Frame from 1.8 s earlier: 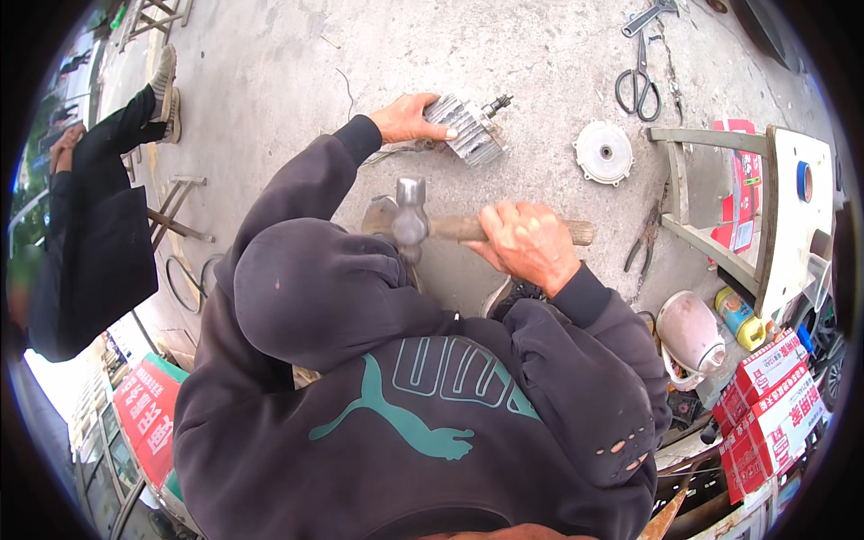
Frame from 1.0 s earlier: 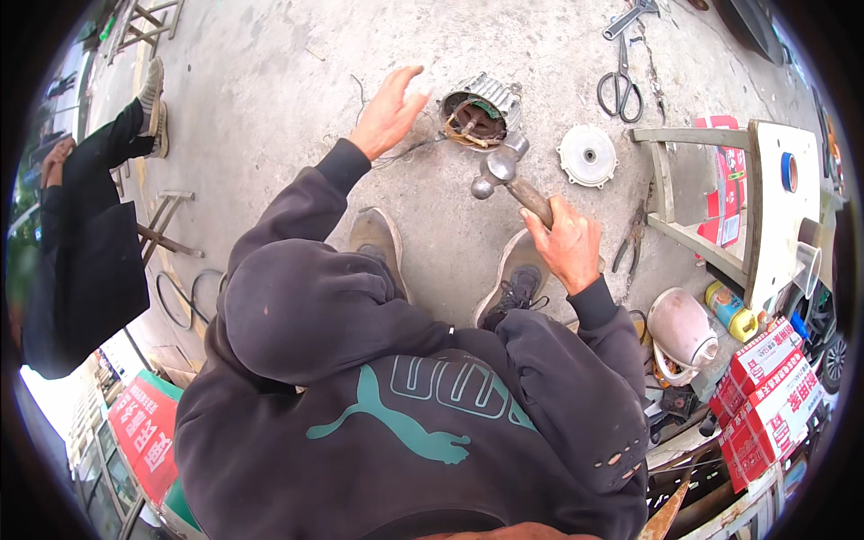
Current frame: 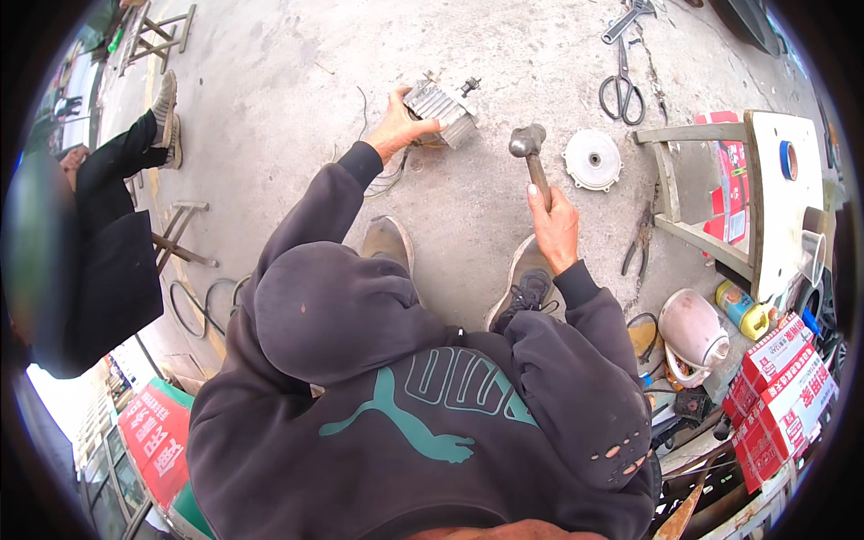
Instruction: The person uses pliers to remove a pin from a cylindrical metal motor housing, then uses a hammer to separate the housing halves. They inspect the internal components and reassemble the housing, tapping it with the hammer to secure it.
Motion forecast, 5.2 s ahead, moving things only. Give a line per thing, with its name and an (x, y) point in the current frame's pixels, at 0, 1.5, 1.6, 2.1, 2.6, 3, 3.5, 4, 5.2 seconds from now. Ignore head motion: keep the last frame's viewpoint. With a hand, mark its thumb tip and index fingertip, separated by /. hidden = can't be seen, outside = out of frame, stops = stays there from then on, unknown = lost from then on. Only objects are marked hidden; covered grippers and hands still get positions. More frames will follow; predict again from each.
finned metal motor housing: (440, 115) (441, 140) (443, 143) (449, 147) (457, 144) (455, 141) (450, 149) (439, 151) (426, 138)
ball-peen hammer with wooden handle: (539, 177) (498, 200) (484, 230) (499, 252) (517, 199) (518, 199) (505, 228) (517, 208) (459, 215)
left hand: (442, 119)/(410, 89) (447, 166)/(413, 122) (448, 169)/(413, 120) (449, 177)/(417, 130) (456, 170)/(421, 130) (453, 176)/(422, 129) (452, 178)/(420, 134) (433, 167)/(427, 127) (427, 163)/(403, 100)
right hand: (527, 187)/(540, 206) (495, 220)/(522, 210) (488, 245)/(513, 227) (507, 248)/(531, 233) (511, 225)/(538, 216) (509, 223)/(537, 215) (501, 246)/(529, 230) (518, 224)/(545, 218) (463, 215)/(493, 203)

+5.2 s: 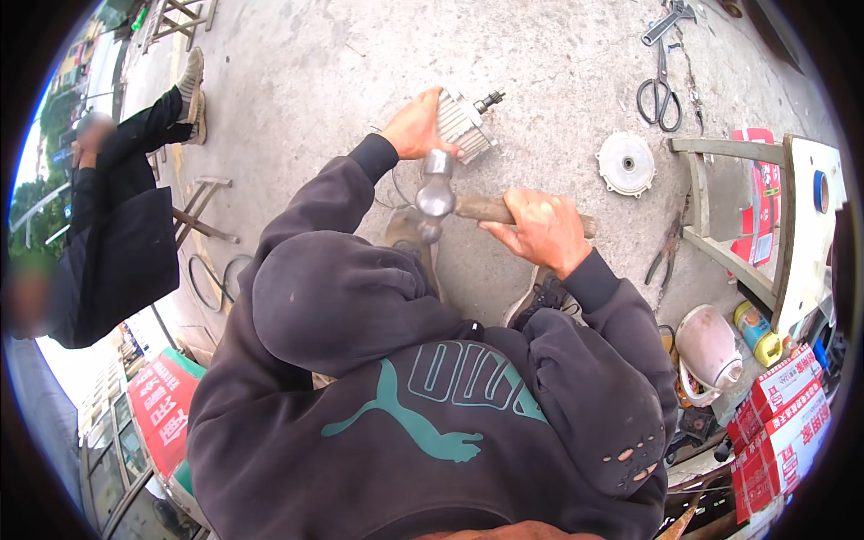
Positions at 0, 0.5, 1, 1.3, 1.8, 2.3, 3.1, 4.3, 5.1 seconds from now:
finned metal motor housing: (460, 127) (460, 118) (465, 123) (471, 116) (470, 120) (477, 129) (489, 138) (491, 154) (482, 152)
ball-peen hammer with wooden handle: (489, 209) (517, 170) (529, 172) (519, 168) (526, 175) (545, 164) (571, 189) (565, 200) (522, 224)
left hand: (460, 152)/(439, 86) (457, 152)/(444, 87) (459, 151)/(452, 88) (462, 146)/(456, 87) (470, 149)/(464, 84) (473, 157)/(464, 89) (489, 155)/(456, 105) (488, 180)/(480, 116) (474, 157)/(458, 123)
right hand: (493, 209)/(524, 200) (513, 191)/(543, 189) (515, 191)/(544, 189) (510, 192)/(540, 189) (518, 196)/(551, 196) (544, 178)/(569, 193) (566, 194)/(578, 220) (559, 209)/(577, 223) (521, 242)/(550, 234)

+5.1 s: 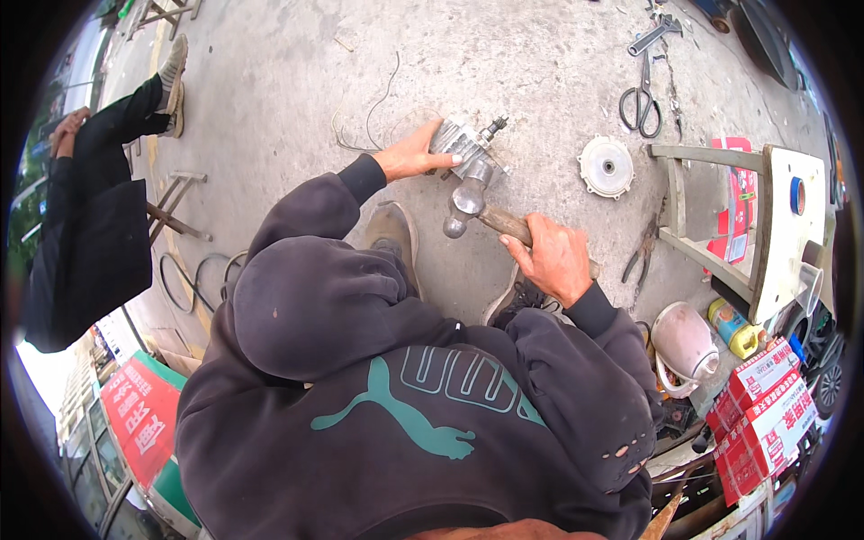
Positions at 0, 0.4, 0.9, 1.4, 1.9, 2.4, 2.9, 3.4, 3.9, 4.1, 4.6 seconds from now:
finned metal motor housing: (467, 151) (463, 149) (480, 139) (479, 140) (487, 143) (487, 140) (495, 140) (501, 148) (487, 137) (486, 138) (492, 165)
ball-peen hammer with wooden handle: (506, 223) (509, 202) (531, 188) (531, 192) (519, 201) (532, 194) (575, 171) (576, 209) (577, 202) (583, 199) (571, 161)
left hand: (460, 156)/(443, 122) (454, 152)/(442, 129) (464, 154)/(448, 132) (472, 152)/(455, 133) (469, 146)/(453, 135) (478, 143)/(456, 134) (479, 143)/(463, 123) (501, 161)/(488, 111) (483, 171)/(501, 127) (484, 173)/(500, 129) (492, 187)/(500, 142)
right hand: (506, 240)/(533, 233) (508, 224)/(536, 217) (518, 207)/(547, 207) (521, 222)/(552, 219) (514, 218)/(547, 212) (529, 210)/(562, 208) (564, 182)/(586, 195) (564, 204)/(571, 227) (566, 199)/(569, 228) (570, 198)/(577, 224) (566, 180)/(592, 196)

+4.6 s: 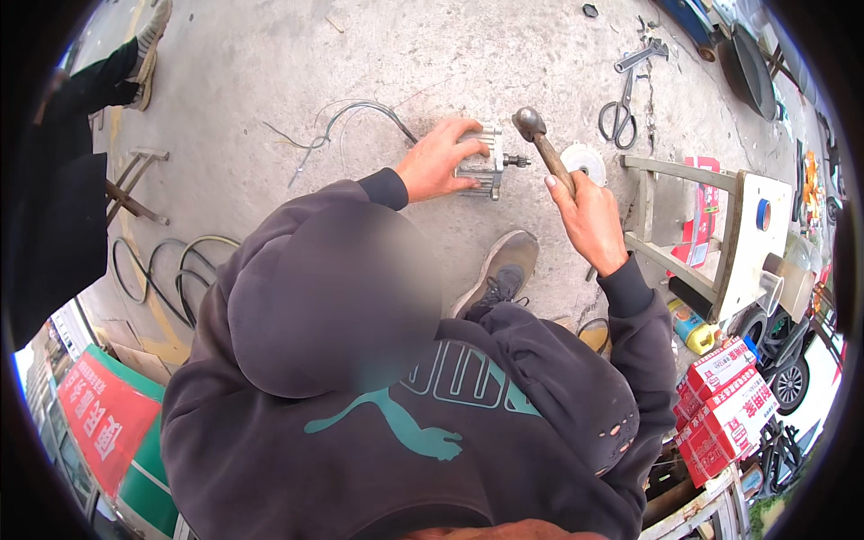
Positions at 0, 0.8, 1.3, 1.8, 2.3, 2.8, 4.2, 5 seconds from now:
finned metal motor housing: (475, 161) (476, 160) (492, 169) (500, 171) (495, 174) (496, 178) (509, 182) (510, 188)
ball-peen hammer with wooden handle: (556, 165) (522, 188) (553, 178) (593, 188) (552, 171) (552, 199) (557, 227) (570, 218)
left hand: (473, 182)/(487, 140) (480, 186)/(486, 125) (488, 188)/(494, 128) (489, 192)/(502, 132) (488, 194)/(502, 137) (490, 196)/(511, 139) (494, 200)/(519, 147) (492, 206)/(518, 153)
right hand: (552, 182)/(572, 198) (540, 209)/(569, 215) (554, 199)/(582, 209) (585, 205)/(611, 215) (550, 202)/(584, 212) (545, 222)/(573, 222) (552, 251)/(576, 253) (569, 235)/(591, 244)

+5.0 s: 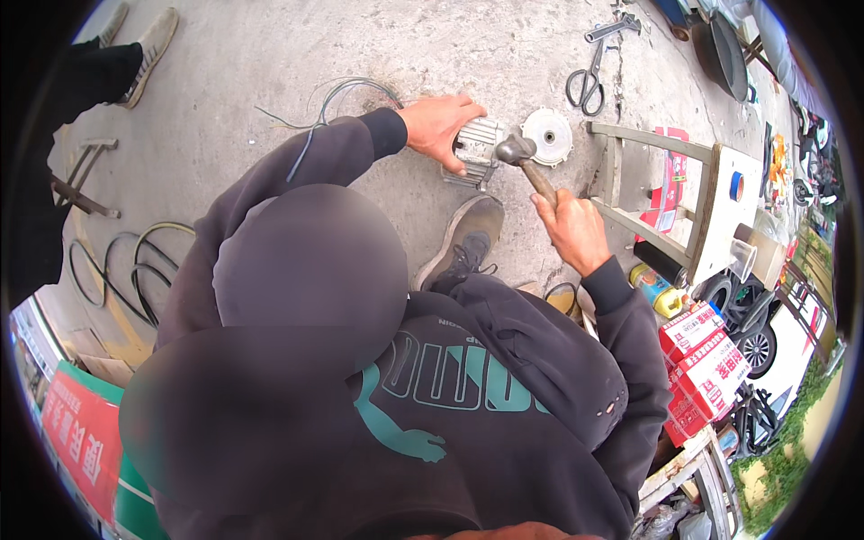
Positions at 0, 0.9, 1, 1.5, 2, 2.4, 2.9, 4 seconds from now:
finned metal motor housing: (474, 151) (431, 71) (433, 72) (429, 73) (428, 75) (426, 73) (431, 81) (474, 41)
ball-peen hammer with wooden handle: (539, 181) (508, 159) (509, 159) (510, 159) (511, 169) (505, 166) (501, 172) (562, 157)
left hand: (455, 169)/(483, 116) (429, 39)/(430, 63) (427, 40)/(428, 63) (425, 41)/(425, 68) (422, 38)/(415, 62) (412, 37)/(411, 68) (407, 50)/(426, 71) (422, 15)/(482, 41)
right hand: (538, 198)/(560, 208) (507, 167)/(521, 188) (508, 164)/(521, 185) (506, 164)/(518, 191) (504, 169)/(511, 195) (501, 167)/(506, 193) (499, 167)/(501, 191) (553, 176)/(531, 160)

